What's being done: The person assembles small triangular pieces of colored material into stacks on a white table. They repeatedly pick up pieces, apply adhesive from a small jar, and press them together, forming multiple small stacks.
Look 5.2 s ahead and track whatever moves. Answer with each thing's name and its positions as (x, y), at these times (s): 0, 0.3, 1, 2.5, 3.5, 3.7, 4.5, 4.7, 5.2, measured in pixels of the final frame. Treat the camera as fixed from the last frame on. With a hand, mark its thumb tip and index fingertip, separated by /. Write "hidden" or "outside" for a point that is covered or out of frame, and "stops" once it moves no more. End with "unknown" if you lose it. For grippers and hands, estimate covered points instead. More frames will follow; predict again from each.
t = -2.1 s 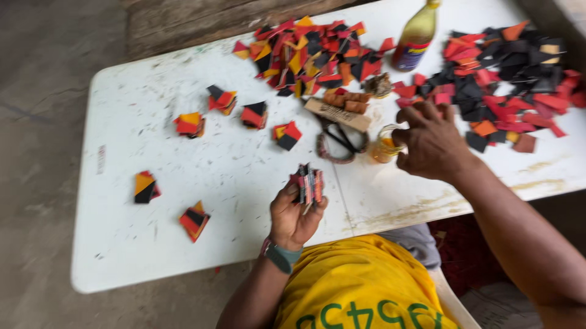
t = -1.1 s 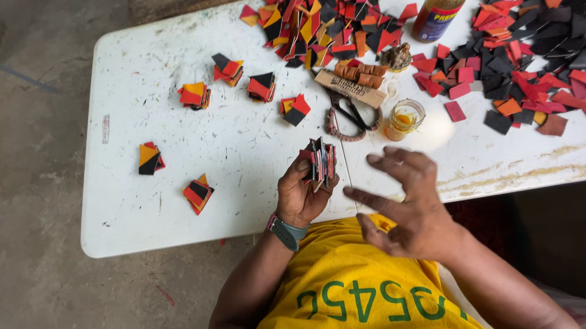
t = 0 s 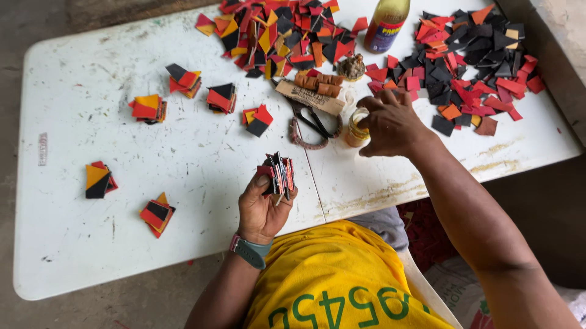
stack of red, black and yellow pieces: (278, 176) (274, 173) (287, 175) (289, 178) (290, 167) (291, 173) (286, 169) (285, 169) (282, 166)
left hand: (263, 177)/(270, 164) (257, 173)/(265, 161) (272, 175)/(282, 159) (273, 178)/(284, 157) (276, 168)/(285, 153) (279, 172)/(287, 152) (274, 170)/(284, 149) (272, 170)/(281, 148) (267, 169)/(276, 149)
right hand: (364, 155)/(358, 133) (375, 161)/(368, 134) (328, 225)/(302, 201) (312, 217)/(293, 180) (367, 142)/(361, 122) (328, 200)/(301, 158) (321, 215)/(302, 186) (321, 215)/(304, 188) (318, 222)/(304, 193)

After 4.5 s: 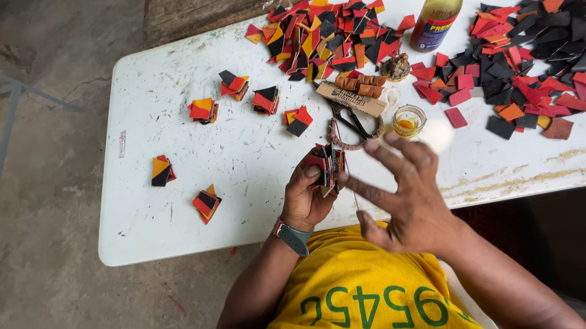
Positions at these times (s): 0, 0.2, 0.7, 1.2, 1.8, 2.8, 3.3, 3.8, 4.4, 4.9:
stack of red, black and yellow pieces: (327, 168) (326, 168) (324, 165) (325, 165) (328, 171) (327, 172) (331, 172) (333, 177) (332, 183) (331, 183)
left hand: (315, 168)/(325, 148) (313, 168)/(322, 148) (309, 167)/(318, 148) (308, 165)/(318, 150) (311, 170)/(323, 149) (311, 172)/(324, 154) (316, 172)/(330, 153) (320, 178)/(331, 158) (319, 180)/(332, 160) (313, 179)/(329, 162)
right hand: (359, 214)/(340, 184) (359, 214)/(342, 186) (356, 221)/(342, 191) (349, 229)/(342, 194) (343, 234)/(334, 202) (406, 149)/(405, 128) (357, 228)/(337, 189) (361, 208)/(340, 176) (359, 201)/(339, 168) (366, 200)/(345, 164)

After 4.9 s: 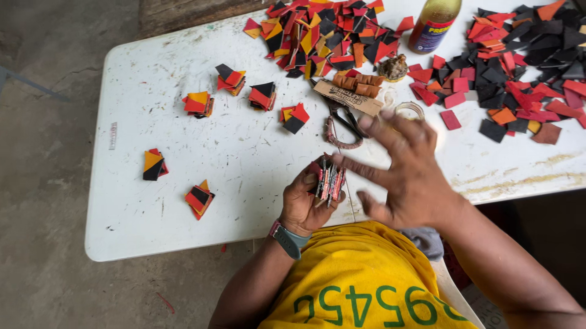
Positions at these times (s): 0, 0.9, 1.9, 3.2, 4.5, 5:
stack of red, black and yellow pieces: (328, 180) (331, 177) (327, 172) (330, 177) (306, 182) (140, 174)
left hand: (310, 176)/(326, 159) (311, 174)/(328, 159) (308, 169)/(324, 157) (317, 176)/(328, 156) (306, 173)/(319, 163) (221, 136)/(222, 128)
right hand: (362, 196)/(343, 161) (370, 205)/(351, 166) (358, 242)/(336, 202) (348, 209)/(343, 168) (340, 230)/(335, 194) (362, 193)/(367, 161)

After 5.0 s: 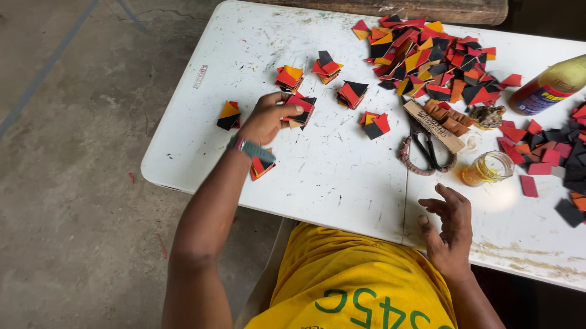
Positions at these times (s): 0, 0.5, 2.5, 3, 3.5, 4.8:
stack of red, black and yellow pieces: (299, 111) (313, 118) hidden (329, 122) stops
small glass jar of adhesive: (486, 169) (486, 169) (486, 169) (486, 169) (486, 169) (504, 159)
left hand: (300, 110)/(302, 103) (313, 120)/(312, 112) unknown
right hand: (423, 215)/(440, 186) (423, 217)/(441, 187) (469, 197)/(486, 166) (509, 232)/(547, 209) outside (480, 176)/(561, 153)

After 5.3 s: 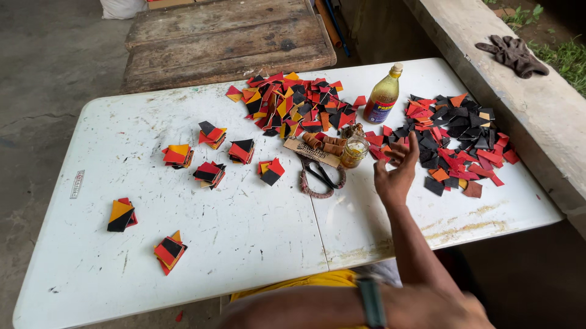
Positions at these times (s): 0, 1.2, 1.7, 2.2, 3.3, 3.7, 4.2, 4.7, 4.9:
orange leather piece: hidden (358, 103) (364, 233) (367, 222) (354, 217) (346, 218) (347, 220) (348, 219) (346, 215)
pinkish-red rectangular leather piece: (407, 176) (407, 176) (407, 176) (407, 176) (407, 176) (407, 176) (429, 216) (456, 204) (466, 200)
left hand: outside/(441, 298) (329, 255)/(331, 238) (360, 230)/(357, 223) (360, 222)/(353, 220) (352, 221)/(354, 218) (350, 223)/(353, 214) (347, 219)/(351, 203) (348, 219)/(352, 204) (345, 218)/(347, 203)
right hand: (379, 160)/(411, 130) (359, 104)/(379, 63) (369, 240)/(375, 196) (380, 223)/(388, 188) (390, 176)/(412, 141) (405, 159)/(428, 126) (405, 213)/(430, 172) (442, 165)/(471, 141) (393, 196)/(412, 166)

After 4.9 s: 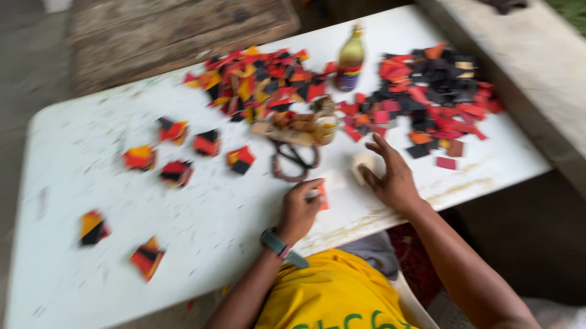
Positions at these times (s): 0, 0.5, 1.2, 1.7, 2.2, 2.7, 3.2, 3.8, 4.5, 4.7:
orange leather piece: (322, 196) (322, 212) (315, 214) (316, 203) (316, 201) (317, 204) (316, 202) (299, 209) (309, 208) (312, 207)
small bunch of red and black scraps: (368, 116) (367, 119) (376, 160) (376, 151) stops
small red leather piece: hidden hidden hidden (367, 166) (367, 166) (369, 166) (316, 191) (299, 207) (309, 206) (312, 204)
left hand: (322, 199)/(322, 183) (326, 215)/(325, 197) (313, 213)/(318, 202) (315, 209)/(316, 191) (316, 204)/(317, 186) (316, 208)/(316, 191) (313, 201)/(314, 186) (301, 208)/(302, 198) (305, 211)/(306, 207) (305, 210)/(306, 205)
right hand: (368, 169)/(382, 136) (351, 137)/(369, 100) (411, 155)/(432, 131) (382, 179)/(413, 140) (379, 170)/(386, 134) (379, 164)/(380, 138) (323, 194)/(335, 167) (320, 210)/(324, 172) (387, 165)/(402, 134) (430, 151)/(451, 118)

